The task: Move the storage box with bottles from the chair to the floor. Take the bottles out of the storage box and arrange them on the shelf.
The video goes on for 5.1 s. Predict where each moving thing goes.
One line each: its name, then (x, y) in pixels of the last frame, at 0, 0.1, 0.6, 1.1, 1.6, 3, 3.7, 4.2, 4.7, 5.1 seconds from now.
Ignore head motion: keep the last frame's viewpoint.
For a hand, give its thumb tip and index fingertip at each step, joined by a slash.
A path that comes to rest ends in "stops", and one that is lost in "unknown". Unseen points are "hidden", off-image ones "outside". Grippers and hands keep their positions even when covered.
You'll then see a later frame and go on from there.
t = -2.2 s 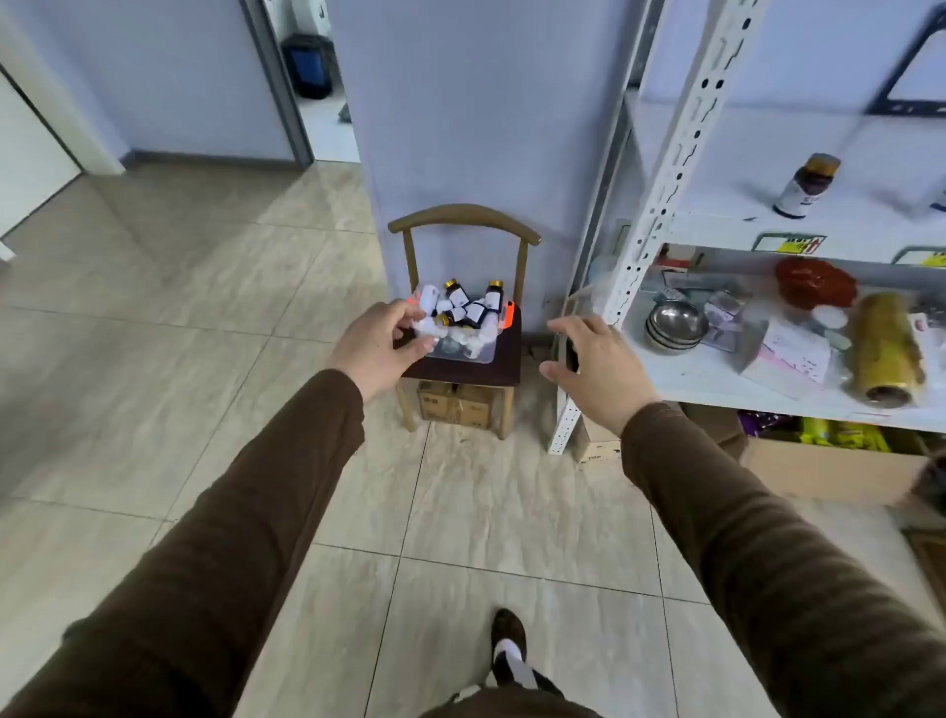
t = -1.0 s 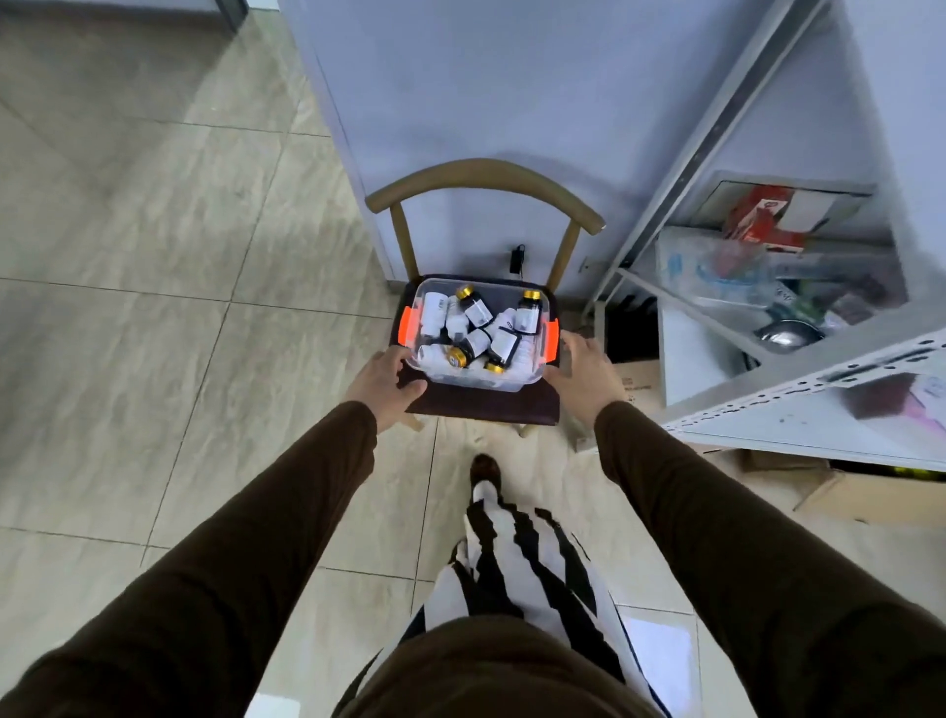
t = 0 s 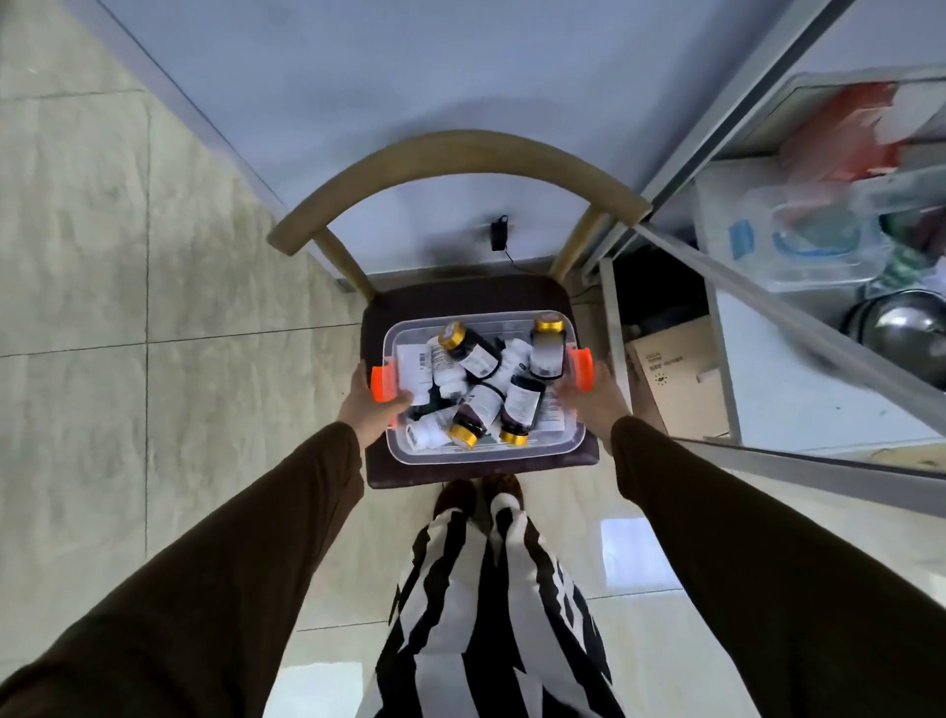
clear storage box with orange latches: (482, 388) (481, 387) (517, 421) (678, 548) outside outside outside outside outside outside
left hand: (412, 396)/(371, 366) (414, 400)/(391, 387) (445, 419)/(436, 412) (643, 535)/(632, 513) outside outside outside outside outside outside
right hand: (551, 387)/(567, 375) (553, 386)/(564, 380) (609, 450)/(624, 443) (794, 681)/(812, 669) outside outside outside outside outside outside

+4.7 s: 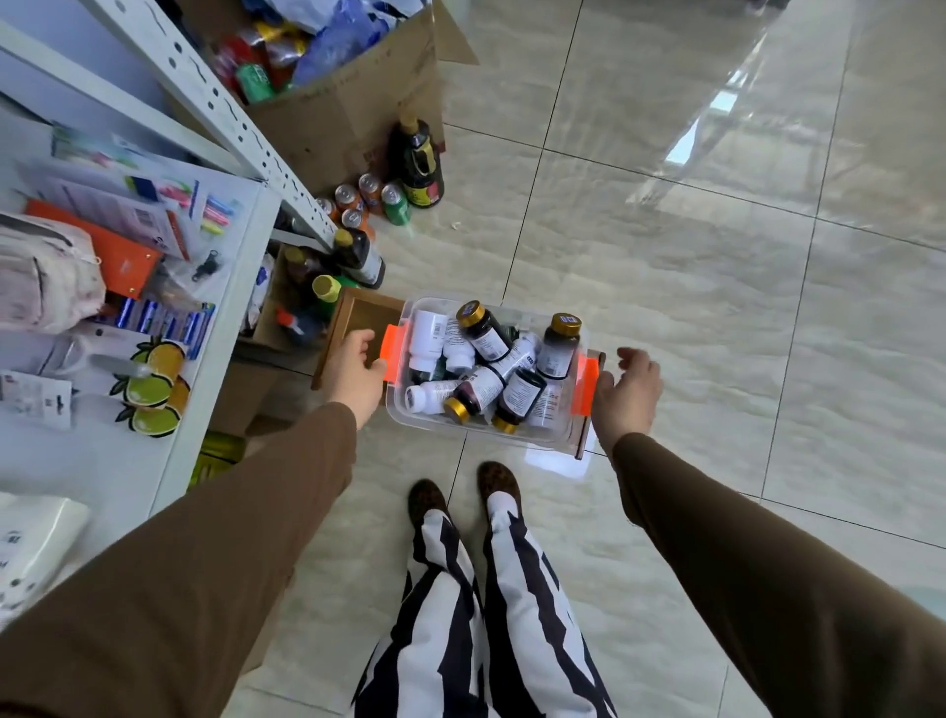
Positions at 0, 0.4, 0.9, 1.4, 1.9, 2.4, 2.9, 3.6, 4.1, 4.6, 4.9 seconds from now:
brown bottle with gold cap: (557, 346) (557, 346) (563, 354) (565, 360) (561, 359) (402, 350) outside hidden hidden hidden hidden
small white pill bottle: (427, 339) (427, 339) (439, 341) (447, 340) (448, 349) (274, 404) hidden hidden hidden hidden hidden
left hand: (381, 363)/(373, 336) (433, 355)/(431, 310) (433, 377)/(424, 325) (445, 369)/(426, 325) (444, 371)/(430, 330) (283, 398)/(258, 363) outside unknown
right hand: (609, 376)/(616, 358) (566, 352)/(570, 316) (564, 358)/(574, 323) (555, 354)/(571, 330) (550, 353)/(561, 330) (384, 346)/(395, 288) outside unknown

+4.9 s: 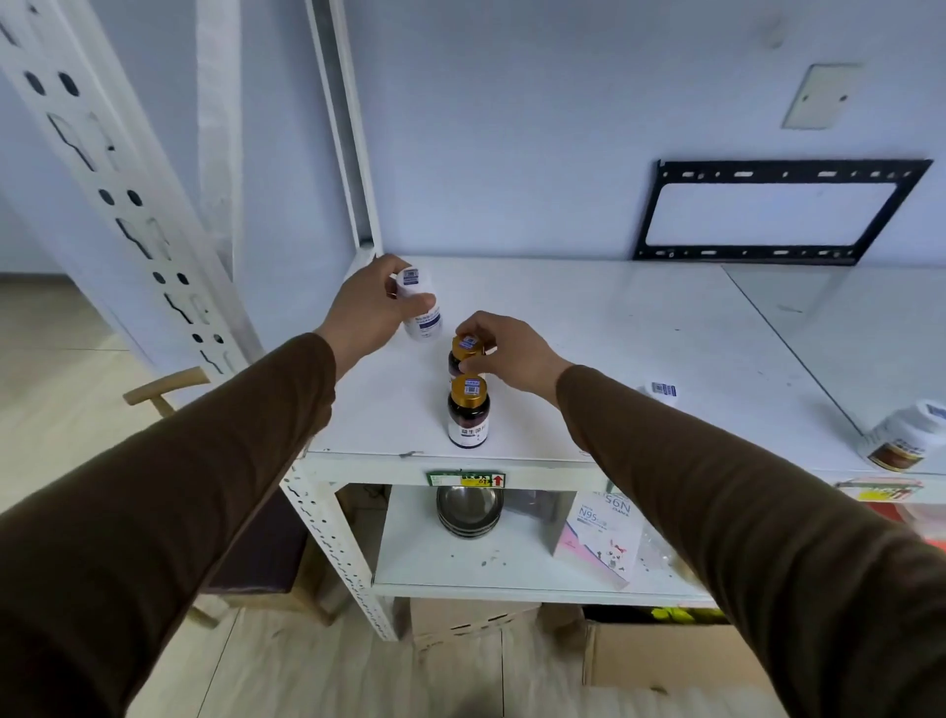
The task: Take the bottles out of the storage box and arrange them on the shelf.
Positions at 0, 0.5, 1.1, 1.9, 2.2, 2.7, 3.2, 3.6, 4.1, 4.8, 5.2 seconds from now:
small white pill bottle: (418, 302) (507, 271) (627, 352) stops
left hand: (430, 297)/(416, 279) (517, 268)/(503, 242) (632, 358)/(628, 341) (665, 336)/(663, 286) (807, 395)/(815, 334) outside outside outside outside outside outside
right hand: (465, 370)/(460, 340) (554, 330)/(553, 311) (703, 371)/(694, 359) (744, 389)/(739, 351) (867, 428)/(867, 373) outside outside outside outside outside outside

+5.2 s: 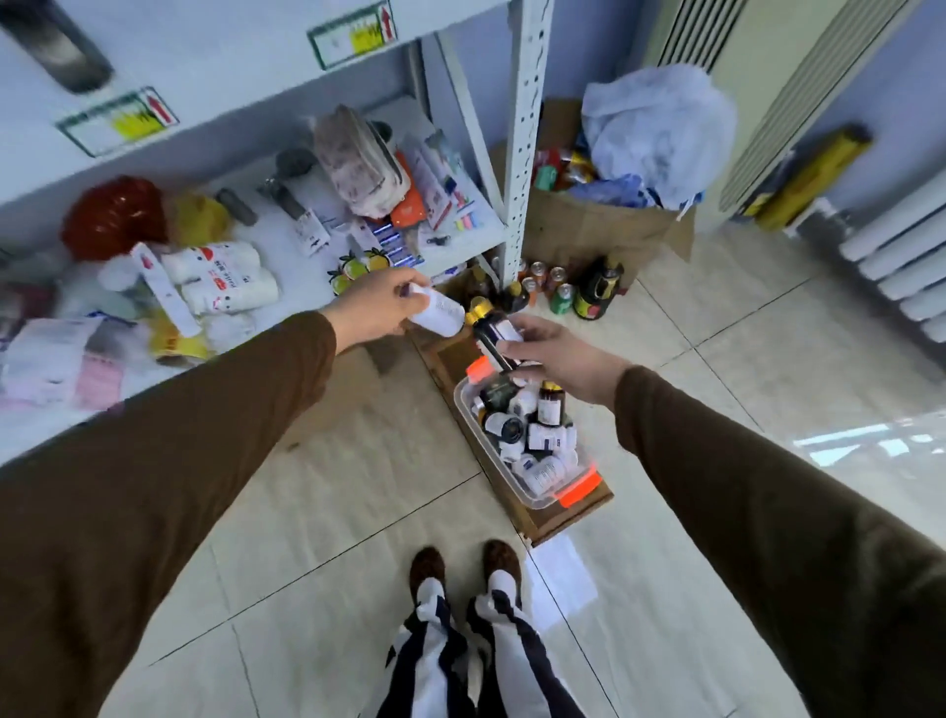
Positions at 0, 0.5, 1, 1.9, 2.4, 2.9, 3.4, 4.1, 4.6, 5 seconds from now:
brown bottle with gold cap: (497, 336) (207, 166) outside outside outside outside stops
small white pill bottle: (435, 309) (50, 195) outside outside outside outside outside outside outside outside
left hand: (424, 297)/(429, 289) (9, 161)/(62, 148) outside outside outside outside outside outside outside outside
right hand: (498, 350)/(493, 332) (150, 164)/(160, 144) outside outside outside outside outside outside outside outside

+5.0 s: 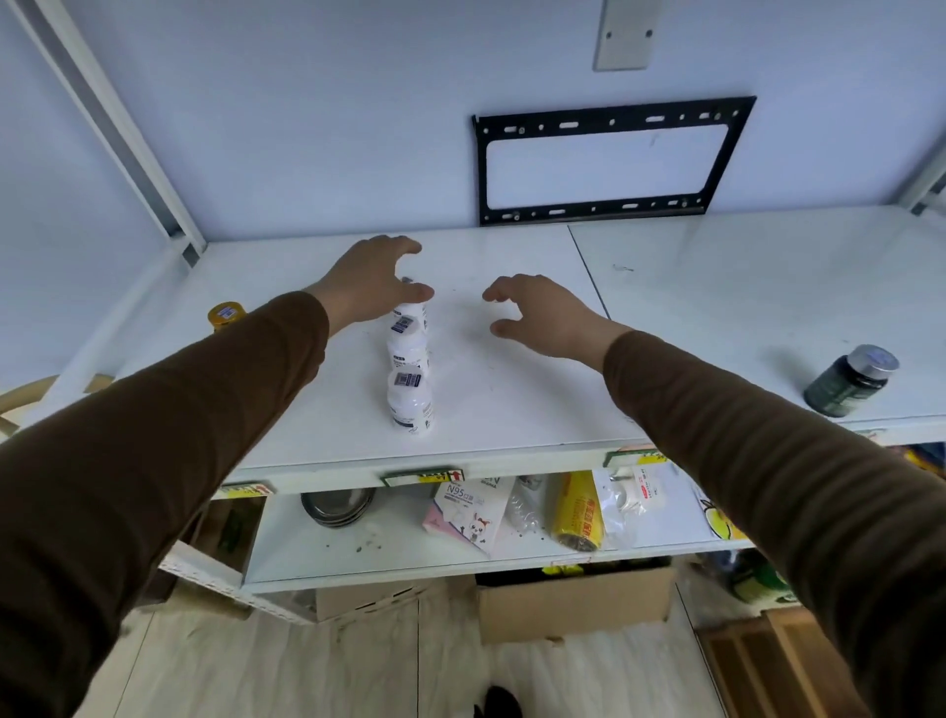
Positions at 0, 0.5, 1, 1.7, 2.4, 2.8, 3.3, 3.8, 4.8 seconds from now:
brown bottle with gold cap: hidden hidden outside outside outside outside outside outside (680, 638)
small white pill bottle: hidden hidden hidden outside outside outside outside outside (575, 690)
left hand: (432, 293)/(418, 249) (585, 405)/(599, 343) outside outside outside outside outside outside (609, 673)/(588, 631)
right hand: (494, 325)/(489, 297) (697, 430)/(695, 362) outside outside outside outside outside outside (694, 631)/(654, 575)

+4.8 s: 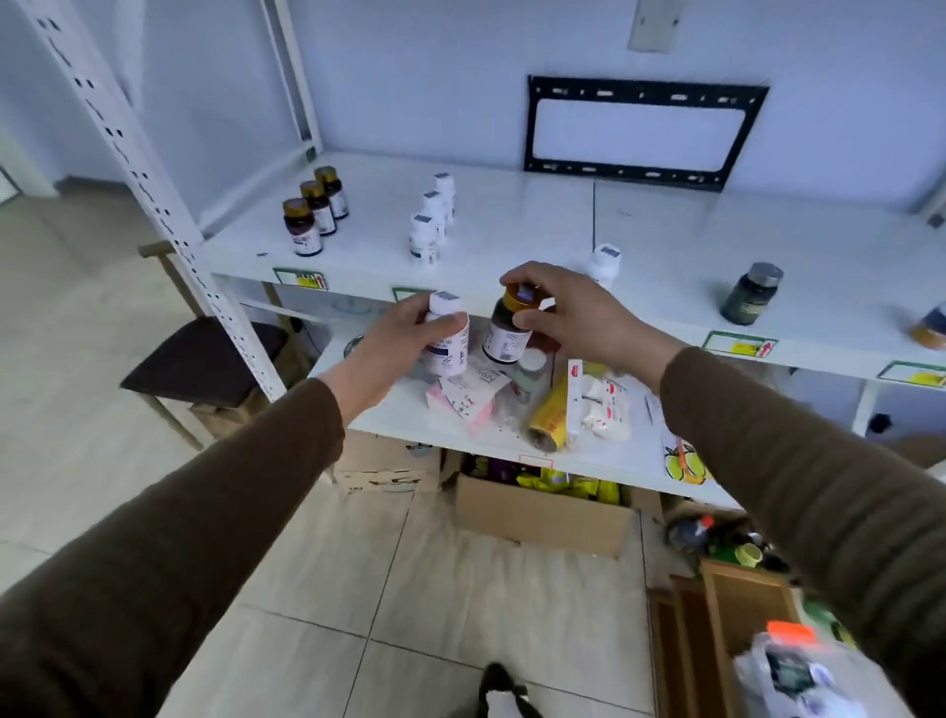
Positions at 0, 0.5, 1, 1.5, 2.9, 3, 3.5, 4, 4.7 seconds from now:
brown bottle with gold cap: (511, 324) (404, 193) (359, 153) (345, 173) (344, 170) (344, 170) (344, 170) (344, 170) hidden
small white pill bottle: (446, 333) (345, 201) (290, 131) (289, 125) (441, 165) (444, 168) (447, 167) hidden hidden
left hand: (464, 322)/(464, 314) (357, 191)/(354, 179) (295, 125)/(290, 115) (295, 118)/(287, 109) (454, 167)/(442, 158) (457, 171)/(444, 163) (454, 156)/(442, 144) (483, 171)/(490, 142) (646, 402)/(673, 364)
right hand: (517, 317)/(505, 285) (408, 184)/(397, 162) (359, 144)/(351, 127) (345, 167)/(339, 153) (483, 173)/(484, 167) (485, 173)/(484, 169) (487, 179)/(487, 169) (531, 196)/(539, 169) (706, 450)/(734, 406)

